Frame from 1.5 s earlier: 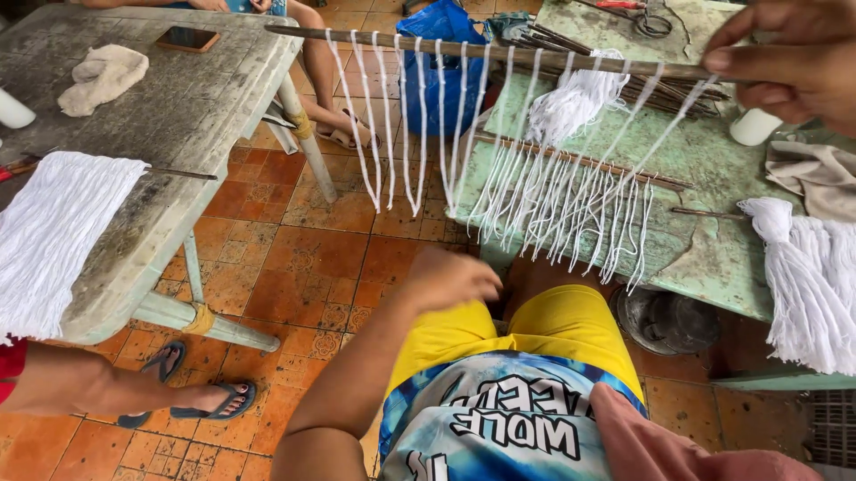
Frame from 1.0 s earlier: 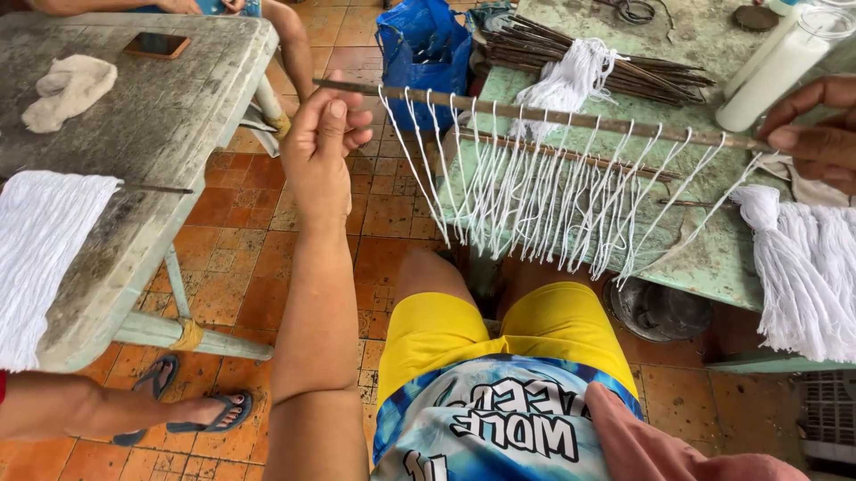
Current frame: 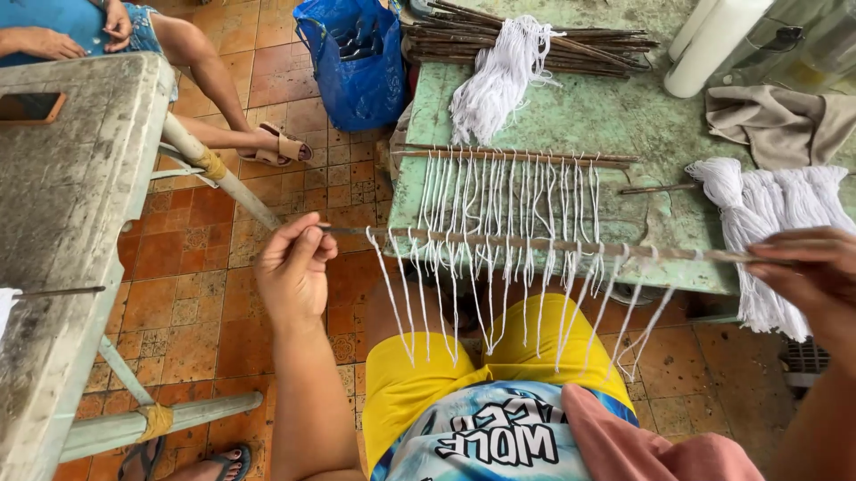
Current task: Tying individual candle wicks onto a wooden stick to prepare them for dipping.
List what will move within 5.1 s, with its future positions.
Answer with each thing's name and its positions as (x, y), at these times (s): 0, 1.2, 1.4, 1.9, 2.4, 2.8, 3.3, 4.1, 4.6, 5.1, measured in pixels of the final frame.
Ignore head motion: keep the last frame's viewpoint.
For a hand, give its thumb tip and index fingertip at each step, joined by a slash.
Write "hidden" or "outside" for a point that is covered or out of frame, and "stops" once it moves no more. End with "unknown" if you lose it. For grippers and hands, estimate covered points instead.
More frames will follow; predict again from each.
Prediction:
wooden stick with many hanging wicks: (542, 244) (521, 150) stops
left hand: (318, 234)/(312, 220) (393, 154)/(392, 151) (394, 154)/(393, 152) (462, 152)/(463, 143) (470, 164)/(470, 155) (469, 161)/(469, 153) (470, 162)/(470, 154) (471, 161)/(471, 152) (420, 131)/(414, 118) (407, 136)/(407, 132)
right hand: (756, 268)/(759, 251) (638, 173)/(619, 164) (636, 168)/(618, 162) (548, 159)/(540, 142) (534, 163)/(528, 149) (533, 160)/(527, 146) (534, 160)/(528, 146) (533, 158)/(528, 145) (529, 131)/(517, 130) (453, 116)/(448, 109)

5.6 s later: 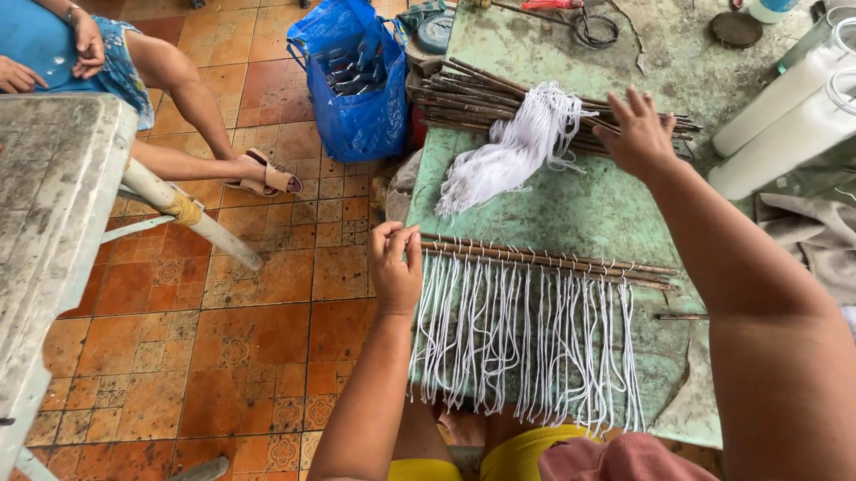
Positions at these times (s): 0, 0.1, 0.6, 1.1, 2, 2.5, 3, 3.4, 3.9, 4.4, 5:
wooden stick with a few wicks: hidden hidden hidden hidden (586, 106) (584, 94) (589, 84) (613, 29) outside (556, 279) (519, 369)
left hand: (415, 234)/(416, 227) (417, 234)/(418, 227) (424, 232)/(427, 229) (426, 233)/(429, 231) (427, 234)/(429, 234) (427, 233)/(429, 235) (427, 233)/(428, 234) (427, 231)/(424, 232) (418, 230)/(415, 232) (524, 304)/(550, 280) outside
right hand: (597, 125)/(610, 91) (580, 126)/(597, 86) (559, 126)/(563, 97) (583, 87)/(581, 81) (597, 103)/(597, 102) (600, 100)/(606, 95) (606, 99)/(613, 86) (642, 41)/(629, 28) outside (659, 294)/(561, 275) (683, 405)/(549, 391)

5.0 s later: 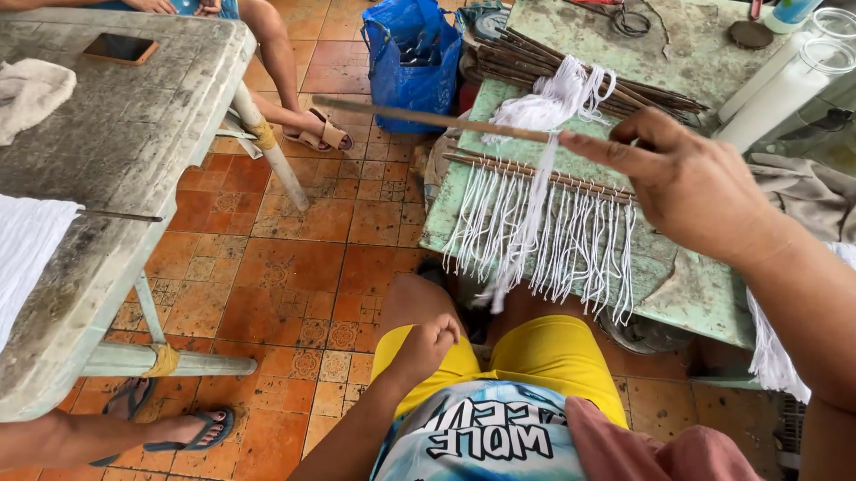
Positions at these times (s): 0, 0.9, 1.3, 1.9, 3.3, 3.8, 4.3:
wooden stick with a few wicks: (551, 138) (508, 130) (481, 125) (462, 203) (425, 168) (475, 166) (473, 178)
left hand: (450, 334)/(458, 346) (441, 243)/(456, 231) (457, 221)/(461, 212) (484, 232)/(495, 217) (503, 221)/(510, 218) (396, 185)/(400, 188) (418, 230)/(423, 215)
right hand: (648, 158)/(569, 144) (556, 222)/(542, 221) (543, 219)/(523, 219) (578, 243)/(575, 214) (557, 229)/(570, 237) (612, 234)/(631, 239) (612, 229)/(617, 233)

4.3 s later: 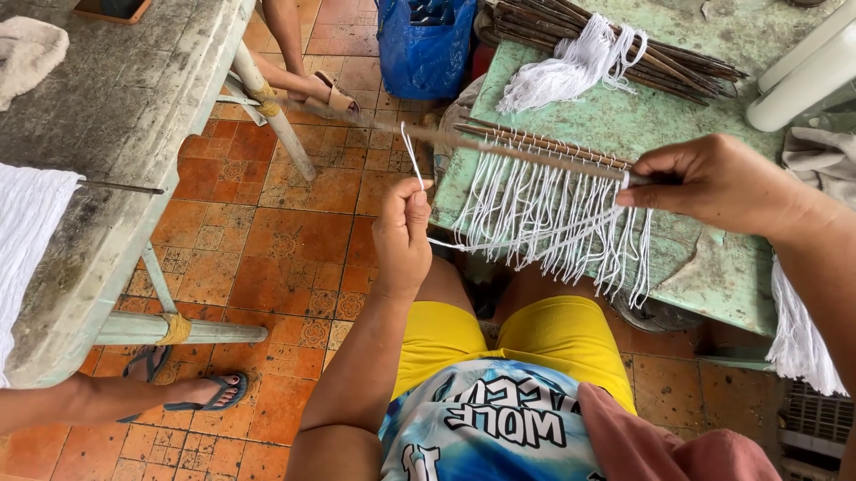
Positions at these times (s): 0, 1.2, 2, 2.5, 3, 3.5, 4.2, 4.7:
wooden stick with a few wicks: (481, 146) (476, 124) (469, 63) (452, 70) (457, 86) (440, 92) (399, 113) (429, 111)
left hand: (421, 201)/(427, 186) (442, 141)/(446, 152) (519, 260)/(522, 253) (569, 156)/(569, 151) (441, 137)/(443, 135) (483, 293)/(486, 290) (516, 195)/(518, 185) (442, 154)/(449, 159)
right hand: (629, 205)/(635, 208) (622, 198)/(632, 200) (640, 156)/(640, 154) (608, 162)/(620, 162) (612, 164)/(617, 168) (580, 170)/(590, 178) (533, 189)/(547, 192) (557, 188)/(565, 192)

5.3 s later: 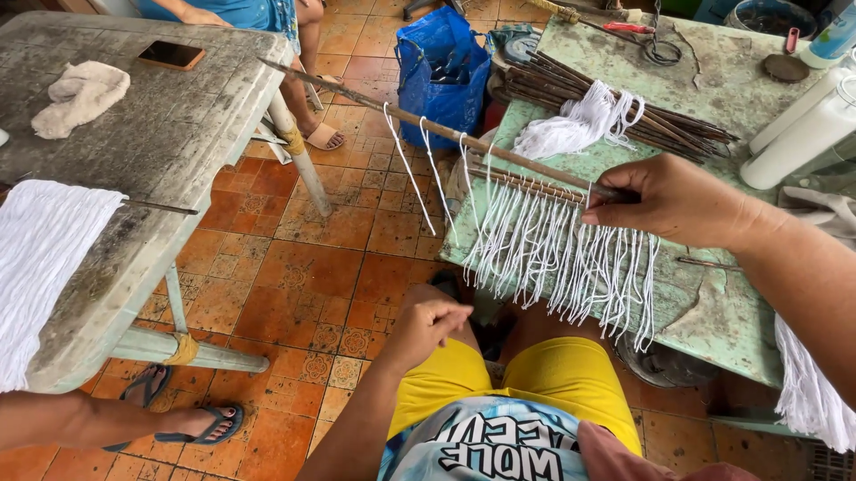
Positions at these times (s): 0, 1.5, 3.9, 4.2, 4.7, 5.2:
wooden stick with a few wicks: (448, 134) (457, 128) (617, 268) (593, 219) (587, 212) (586, 207)
left hand: (463, 314)/(472, 305) (521, 281)/(534, 269) (383, 206)/(377, 192) (442, 181)/(441, 174) (461, 185)/(464, 180) (470, 175)/(460, 164)
right hand: (588, 223)/(595, 226) (620, 174)/(585, 151) (837, 348)/(843, 329) (721, 262)/(718, 256) (686, 248)/(683, 242) (671, 244)/(683, 223)

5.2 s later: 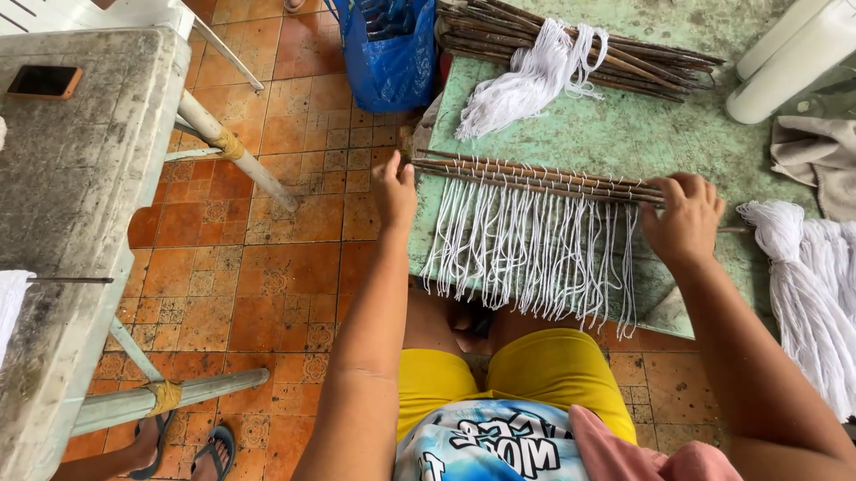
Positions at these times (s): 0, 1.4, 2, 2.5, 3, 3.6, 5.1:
wooden stick with a few wicks: (538, 187) (536, 180) (555, 181) stops
wooden stick with bunched wicks: hidden hidden (607, 26) (611, 33) outside (478, 161) (258, 364)
left hand: (408, 164)/(397, 151) (451, 188)/(444, 162) (438, 207)/(428, 188) (439, 209)/(429, 189) (442, 208)/(430, 189) (321, 279)/(376, 294) (314, 449)/(330, 421)
right hand: (642, 206)/(654, 179) (539, 179)/(534, 156) (617, 7)/(606, 3) (591, 22)/(591, 33) outside (425, 216)/(409, 189) unknown

